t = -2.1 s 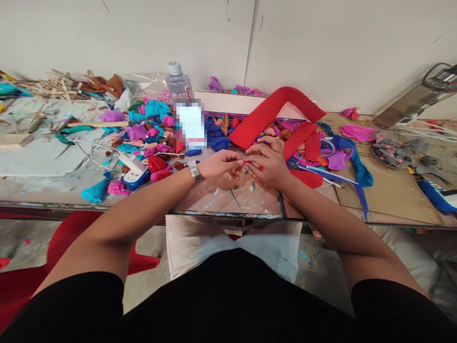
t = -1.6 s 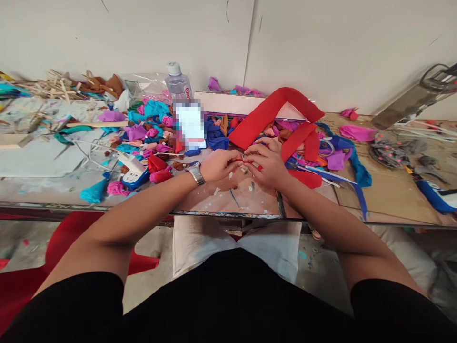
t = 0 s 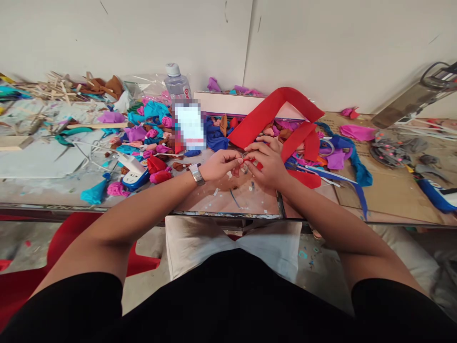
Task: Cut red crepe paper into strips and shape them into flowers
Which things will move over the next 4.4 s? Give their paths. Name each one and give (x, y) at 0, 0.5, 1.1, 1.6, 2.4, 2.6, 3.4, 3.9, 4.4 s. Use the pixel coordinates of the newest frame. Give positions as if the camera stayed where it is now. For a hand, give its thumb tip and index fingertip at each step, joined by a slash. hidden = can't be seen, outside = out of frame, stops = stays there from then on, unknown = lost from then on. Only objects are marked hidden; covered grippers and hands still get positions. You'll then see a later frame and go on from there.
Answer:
left hand: (248, 161)/(240, 170) (249, 167)/(244, 169) (245, 164)/(239, 174) (241, 168)/(240, 173) (242, 163)/(239, 166) (243, 164)/(241, 163) (247, 164)/(242, 170) stops

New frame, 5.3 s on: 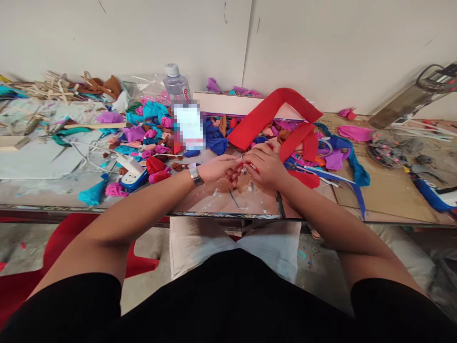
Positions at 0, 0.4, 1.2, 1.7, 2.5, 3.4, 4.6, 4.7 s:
left hand: (246, 161)/(239, 172) (246, 163)/(239, 170) (243, 163)/(244, 161) (245, 163)/(241, 164) (247, 165)/(243, 172) (242, 163)/(242, 164) stops

